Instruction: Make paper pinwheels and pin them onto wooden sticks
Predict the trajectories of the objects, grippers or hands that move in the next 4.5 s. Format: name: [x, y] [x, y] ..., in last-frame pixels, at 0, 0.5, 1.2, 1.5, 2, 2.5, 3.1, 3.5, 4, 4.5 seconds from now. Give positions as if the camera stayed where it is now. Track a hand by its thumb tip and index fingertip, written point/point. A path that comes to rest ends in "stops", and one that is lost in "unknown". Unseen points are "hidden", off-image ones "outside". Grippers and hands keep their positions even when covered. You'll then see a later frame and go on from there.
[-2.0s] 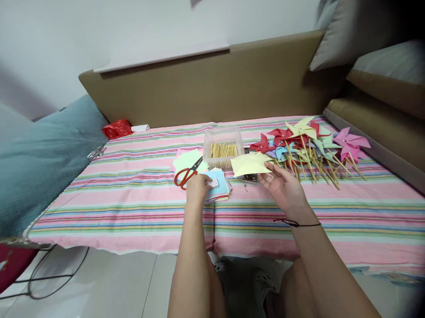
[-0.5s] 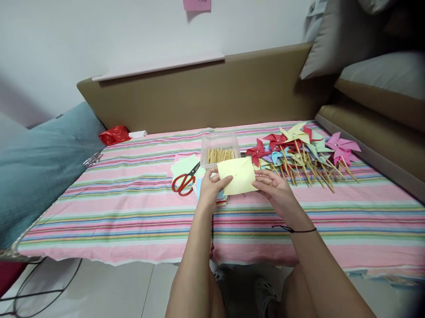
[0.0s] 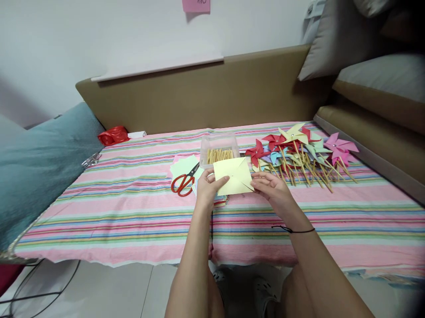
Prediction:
yellow pinwheel paper: [233, 176] [237, 176] [249, 173] [244, 184] [240, 184] [242, 185] stops
left hand: [231, 176]/[220, 170] [228, 176]/[218, 172] [224, 170]/[225, 178] [227, 169]/[234, 178] [241, 181]/[228, 174] [240, 181]/[236, 178] [242, 181]/[238, 176] [245, 183]/[237, 174] [244, 185]/[235, 179] [245, 185]/[233, 179]
right hand: [252, 182]/[252, 176] [253, 183]/[255, 176] [260, 179]/[262, 177] [257, 185]/[259, 187] [259, 173]/[259, 169] [254, 178]/[256, 176] [248, 183]/[248, 180] [247, 183]/[248, 180] [245, 183]/[255, 173] [246, 183]/[256, 174]

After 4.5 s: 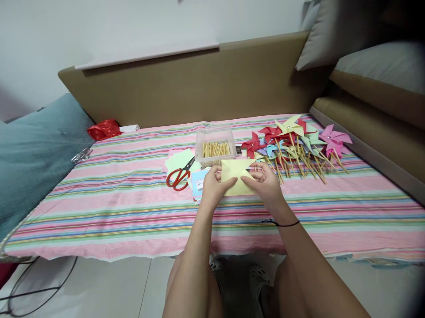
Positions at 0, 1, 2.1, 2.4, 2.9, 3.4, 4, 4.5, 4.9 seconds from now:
left hand: [240, 178]/[228, 173] [231, 168]/[220, 167] [238, 176]/[223, 166] [240, 176]/[221, 164] [239, 174]/[221, 163] [241, 176]/[222, 162] [238, 175]/[221, 163] [239, 176]/[222, 163] [239, 180]/[225, 165]

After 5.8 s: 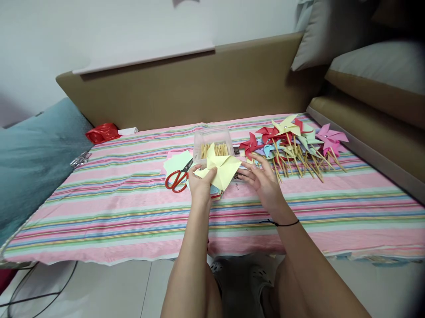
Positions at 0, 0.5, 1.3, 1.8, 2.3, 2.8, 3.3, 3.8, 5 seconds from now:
yellow pinwheel paper: [218, 169] [224, 170] [232, 171] [235, 170] [236, 171] [236, 170] [231, 169] [236, 172] [234, 183]
left hand: [217, 167]/[199, 166] [223, 168]/[204, 166] [232, 171]/[212, 167] [235, 170]/[214, 167] [236, 171]/[216, 167] [235, 171]/[215, 167] [230, 170]/[210, 171] [235, 173]/[214, 169] [236, 181]/[219, 169]
right hand: [251, 165]/[249, 157] [233, 179]/[233, 177] [236, 173]/[240, 175] [238, 173]/[242, 175] [239, 172]/[244, 177] [238, 172]/[243, 177] [237, 173]/[255, 167] [238, 172]/[256, 162] [236, 182]/[246, 163]

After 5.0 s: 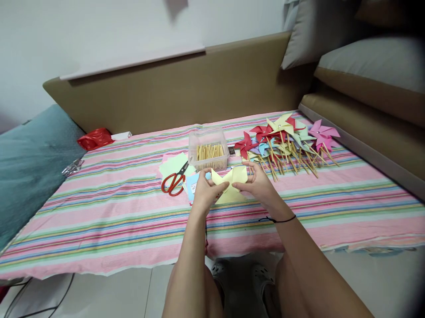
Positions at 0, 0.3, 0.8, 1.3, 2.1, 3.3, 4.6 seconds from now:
yellow pinwheel paper: [230, 184] [229, 182] [228, 180] [228, 180] [230, 180] [232, 181] [218, 172]
left hand: [232, 182]/[215, 171] [229, 180]/[212, 170] [226, 178]/[207, 169] [228, 177]/[208, 169] [231, 177]/[212, 169] [234, 181]/[216, 168] [217, 172]/[199, 171]
right hand: [232, 183]/[241, 163] [237, 182]/[242, 161] [238, 173]/[240, 168] [235, 175]/[236, 175] [232, 179]/[244, 166] [233, 178]/[245, 166] [245, 165]/[244, 164]

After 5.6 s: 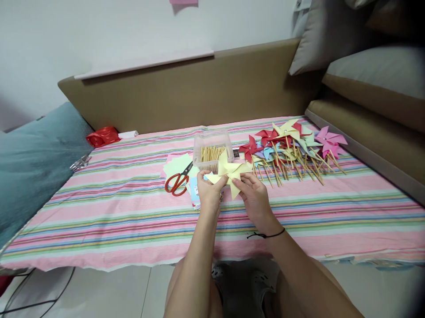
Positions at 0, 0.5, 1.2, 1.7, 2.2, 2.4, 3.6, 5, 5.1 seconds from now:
yellow pinwheel paper: [230, 175] [233, 175] [235, 175] [238, 174] [238, 176] [236, 180] [234, 183] [218, 178] [220, 178]
left hand: [228, 174]/[209, 172] [232, 176]/[213, 173] [235, 176]/[215, 171] [238, 176]/[218, 170] [236, 176]/[219, 169] [239, 181]/[219, 170] [239, 184]/[219, 170] [219, 177]/[199, 170] [221, 177]/[200, 169]
right hand: [233, 180]/[239, 176] [235, 178]/[238, 184] [237, 177]/[241, 184] [239, 177]/[239, 179] [240, 178]/[246, 184] [237, 182]/[245, 188] [234, 184]/[239, 188] [243, 183]/[245, 186] [242, 183]/[245, 184]

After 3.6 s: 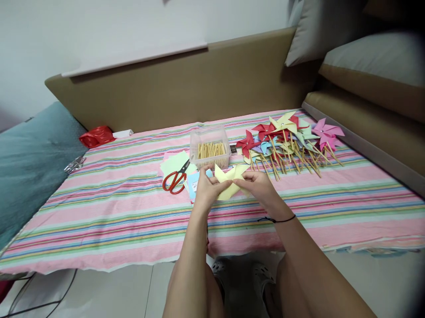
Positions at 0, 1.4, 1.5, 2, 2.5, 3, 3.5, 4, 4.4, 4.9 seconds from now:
yellow pinwheel paper: [231, 179] [215, 175] [216, 174] [220, 176] [222, 177] stops
small metal pin: hidden [240, 178] [239, 177] [240, 174] [228, 178] stops
left hand: [236, 180]/[215, 167] [215, 173]/[195, 167] [217, 173]/[196, 167] [222, 175]/[201, 166] [229, 178]/[208, 167] stops
right hand: [231, 180]/[236, 184] [240, 179]/[243, 181] [239, 179]/[242, 180] [240, 174]/[243, 171] [232, 178]/[230, 178] [231, 179]/[228, 180] [232, 178]/[229, 180] stops

